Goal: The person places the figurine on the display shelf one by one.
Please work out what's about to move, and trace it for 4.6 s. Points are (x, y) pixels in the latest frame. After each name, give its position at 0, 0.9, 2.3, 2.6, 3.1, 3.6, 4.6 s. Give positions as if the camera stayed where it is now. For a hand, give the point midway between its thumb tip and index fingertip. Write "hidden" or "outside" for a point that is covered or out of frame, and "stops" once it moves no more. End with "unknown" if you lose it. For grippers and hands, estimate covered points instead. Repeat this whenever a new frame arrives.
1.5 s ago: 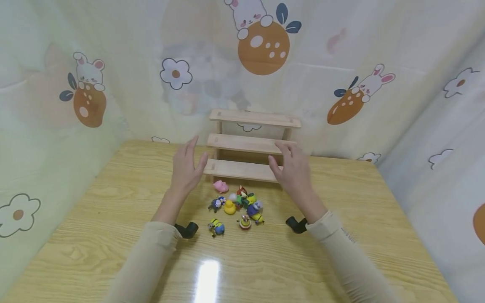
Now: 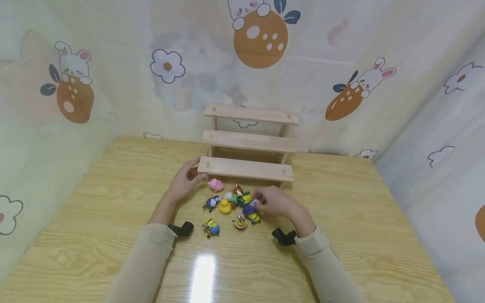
right hand: (260, 202) (264, 199) (248, 218) (244, 218) (245, 218) (245, 216) (249, 214)

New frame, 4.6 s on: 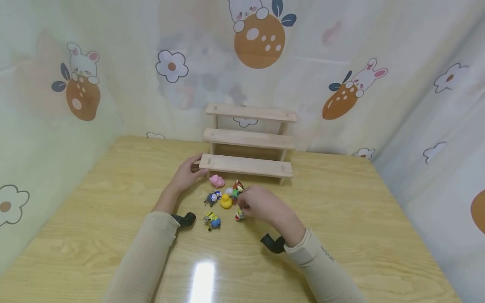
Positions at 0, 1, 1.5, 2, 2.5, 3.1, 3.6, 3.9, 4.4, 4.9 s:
minion figurine in red striped outfit: (240, 215) (243, 191) (247, 152) (243, 108) (231, 104) (228, 110) stops
right hand: (249, 207) (254, 187) (254, 145) (251, 104) (240, 98) (237, 103) (241, 102) (238, 103) (236, 102) (236, 99)

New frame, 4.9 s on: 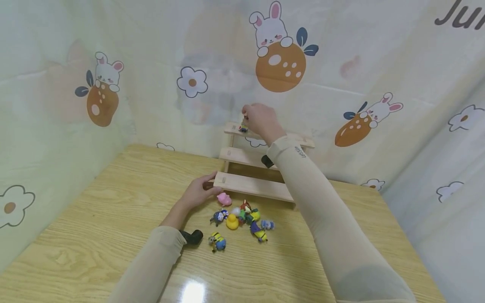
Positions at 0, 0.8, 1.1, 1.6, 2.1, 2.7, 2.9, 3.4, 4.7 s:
minion figurine in dark green outfit: (254, 215) (254, 215) (254, 215) (254, 215) (254, 216) (257, 212) (257, 209) (259, 208) (261, 174)
right hand: (252, 117) (259, 171) (260, 191) (262, 206) (261, 210) (262, 203) (262, 203) (265, 204) (268, 170)

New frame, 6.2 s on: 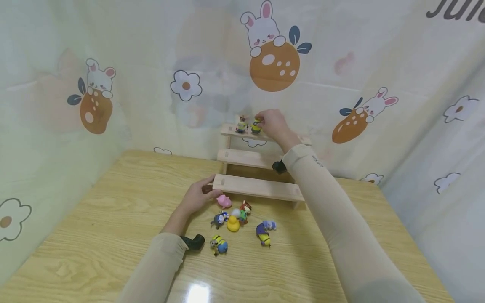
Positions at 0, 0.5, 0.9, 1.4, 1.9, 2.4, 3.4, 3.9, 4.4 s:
right hand: (264, 122) (264, 124) (264, 124) (264, 124) (264, 124) (263, 123) (270, 156) (260, 171) (221, 228)

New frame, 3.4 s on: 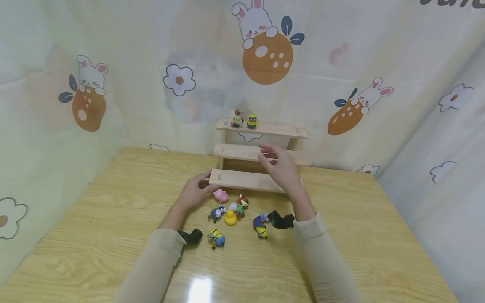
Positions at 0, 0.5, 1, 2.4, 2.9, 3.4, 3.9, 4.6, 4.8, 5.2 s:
minion figurine in blue overalls: (217, 239) (217, 239) (217, 239) (228, 221) (240, 203) (245, 199) (249, 191) (265, 155) (267, 137) (272, 124)
right hand: (265, 150) (255, 165) (217, 222) (232, 223) (243, 204) (250, 198) (254, 191) (269, 156) (271, 139) (276, 126)

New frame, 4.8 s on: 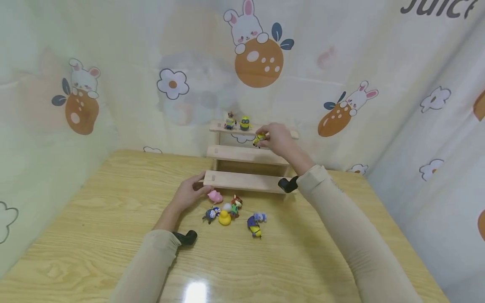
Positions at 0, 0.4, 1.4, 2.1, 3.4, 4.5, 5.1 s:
minion figurine in blue overalls: (260, 139) (264, 126) (261, 123) stops
right hand: (264, 141) (268, 128) (265, 123) (264, 123) (256, 190) (232, 218) (230, 220)

